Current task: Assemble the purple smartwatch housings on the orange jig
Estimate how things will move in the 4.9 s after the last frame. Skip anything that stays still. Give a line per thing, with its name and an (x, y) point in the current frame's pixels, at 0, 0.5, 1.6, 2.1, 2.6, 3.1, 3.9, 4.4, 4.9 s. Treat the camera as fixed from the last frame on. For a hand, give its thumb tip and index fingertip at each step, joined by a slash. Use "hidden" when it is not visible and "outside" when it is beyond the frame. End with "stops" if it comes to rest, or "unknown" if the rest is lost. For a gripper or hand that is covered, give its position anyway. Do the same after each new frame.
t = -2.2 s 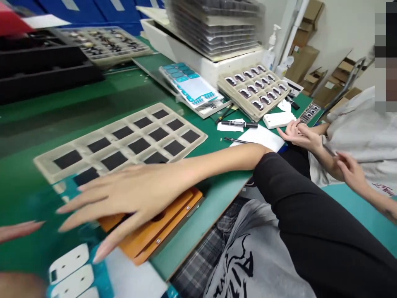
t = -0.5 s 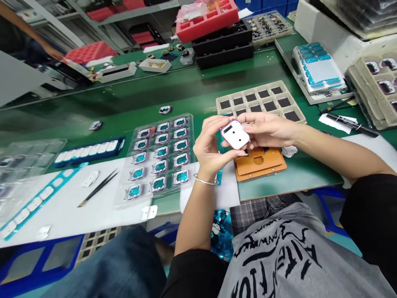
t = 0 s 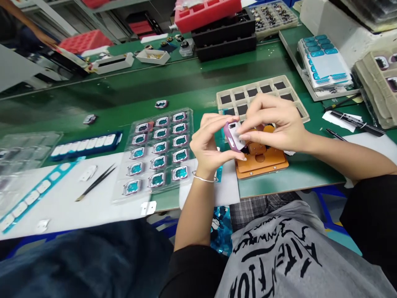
white and black adhesive backing piece: (237, 136) (237, 135) (242, 136) (241, 136) (238, 144) stops
left hand: (246, 164)/(234, 120) (250, 164)/(234, 121) (231, 155)/(240, 115) (238, 161)/(235, 114) (215, 152)/(242, 128) (211, 154)/(241, 126) (204, 152)/(241, 125) (203, 152)/(242, 126) (212, 153)/(241, 125)
right hand: (237, 138)/(239, 134) (240, 155)/(244, 142) (242, 121)/(241, 112) (243, 127)/(240, 129) (241, 137)/(241, 132) (239, 137)/(243, 131) stops

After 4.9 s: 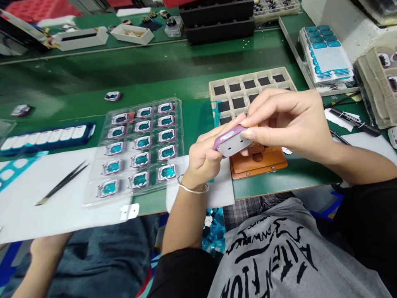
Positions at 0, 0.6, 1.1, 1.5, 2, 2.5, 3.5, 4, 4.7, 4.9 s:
purple smartwatch housing: (232, 139) (232, 140) (232, 140) (233, 140) (233, 140) (227, 123) (225, 122) (233, 124) (236, 124) (231, 120)
white and black adhesive backing piece: (235, 145) (235, 144) (235, 145) (236, 146) (236, 146) (231, 123) (259, 126) (244, 112) (244, 108) (244, 106)
left hand: (204, 155)/(239, 121) (196, 151)/(237, 125) (207, 154)/(243, 129) (207, 154)/(243, 125) (210, 153)/(246, 122) (227, 147)/(221, 96) (234, 154)/(215, 100) (247, 156)/(230, 105) (250, 144)/(234, 108) (250, 153)/(227, 108)
right hand: (239, 134)/(244, 129) (237, 137)/(243, 132) (238, 136)/(242, 132) (240, 137)/(243, 133) (237, 134)/(244, 131) (240, 121)/(227, 122) (252, 115)/(252, 111) (237, 126)/(237, 131) (244, 114)/(240, 125) (240, 124)/(237, 126)

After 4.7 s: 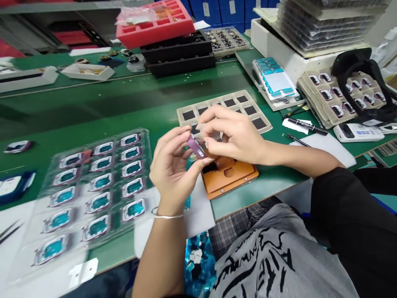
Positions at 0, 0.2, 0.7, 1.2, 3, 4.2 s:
purple smartwatch housing: (197, 147) (191, 145) (194, 146) (194, 147) (180, 148) (130, 139)
white and black adhesive backing piece: (199, 133) (200, 132) (212, 146) (213, 147) hidden (267, 145)
left hand: (214, 162)/(188, 136) (216, 171)/(182, 137) (221, 172)/(192, 146) (220, 174)/(193, 152) (194, 171)/(165, 139) (143, 160)/(107, 129)
right hand: (204, 137)/(203, 147) (201, 147)/(199, 149) (193, 164)/(203, 157) (194, 159)/(203, 160) unknown

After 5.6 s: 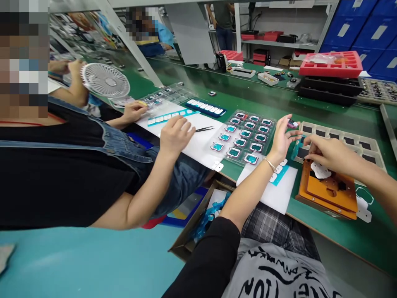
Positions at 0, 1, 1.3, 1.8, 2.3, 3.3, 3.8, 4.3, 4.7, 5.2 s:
purple smartwatch housing: (292, 125) (298, 131) (292, 130) (275, 126) (260, 123) (296, 140) (294, 137) (298, 141) (283, 136) (275, 142)
white and black adhesive backing piece: (321, 170) (368, 210) stops
white and black adhesive backing piece: (282, 161) (282, 161) (282, 161) (282, 161) (282, 161) (330, 131) (322, 128) (335, 135) (346, 140) (330, 180)
teal film strip with white adhesive pieces: (282, 168) (282, 168) (282, 168) (282, 168) (282, 168) (330, 133) (320, 134) (310, 140) (295, 132) (289, 142)
black tweezers: outside outside outside (198, 100) hidden hidden hidden hidden hidden hidden
left hand: (285, 119)/(291, 117) (292, 120)/(306, 128) (284, 120)/(296, 125) (191, 105)/(199, 102) (245, 120)/(264, 114) (315, 147)/(304, 134) (315, 137)/(307, 139) (320, 143)/(311, 143) (298, 140)/(291, 119) (284, 149)/(284, 123)
right hand: (308, 155)/(302, 149) outside outside (202, 99)/(198, 94) (290, 157)/(284, 157) (346, 124)/(330, 127) (336, 132)/(330, 134) (318, 140)/(309, 134) (338, 142)/(333, 133) (324, 176)/(328, 177)

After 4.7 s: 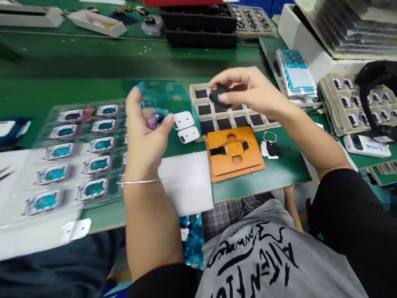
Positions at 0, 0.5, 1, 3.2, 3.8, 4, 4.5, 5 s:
purple smartwatch housing: (155, 121) (161, 131) hidden hidden (200, 133) (211, 143) (224, 129) (236, 147)
white and black adhesive backing piece: (220, 96) (233, 149) (234, 149) (234, 151) (236, 153) (236, 153) (236, 153) hidden
teal film strip with white adhesive pieces: (169, 108) (181, 121) (175, 124) (179, 107) stops
left hand: (180, 116)/(149, 88) (181, 134)/(152, 97) (166, 139)/(171, 118) unknown
right hand: (218, 101)/(207, 91) (230, 146)/(231, 146) (226, 146)/(237, 144) (237, 146)/(235, 149) (226, 135)/(215, 131) (210, 147)/(199, 134) (223, 134)/(209, 125) (238, 151)/(236, 145)

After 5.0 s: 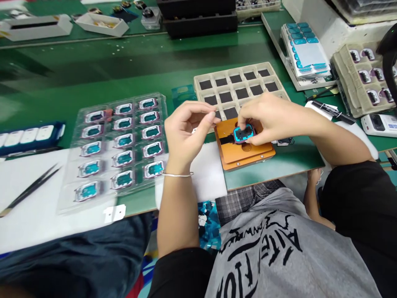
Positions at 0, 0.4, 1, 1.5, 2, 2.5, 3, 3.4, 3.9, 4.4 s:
purple smartwatch housing: (244, 133) (243, 135) (243, 136) (244, 134) (244, 135) (243, 135) (243, 135) (243, 136) (216, 119) (213, 126)
left hand: (219, 117)/(217, 116) (219, 115)/(217, 117) (219, 116)/(218, 117) (217, 116)/(219, 117) (217, 117)/(219, 117) (205, 108)/(205, 111) (198, 103)/(194, 107) (197, 106)/(198, 107) (229, 148)/(212, 100) (234, 148)/(216, 107)
right hand: (247, 137)/(244, 132) (246, 137)/(243, 135) (246, 129)/(241, 128) (243, 141)/(242, 134) (243, 142)/(241, 135) (220, 120)/(216, 110) (212, 133)/(200, 128) (246, 146)/(242, 131) (217, 124)/(219, 114) (219, 121)/(213, 120)

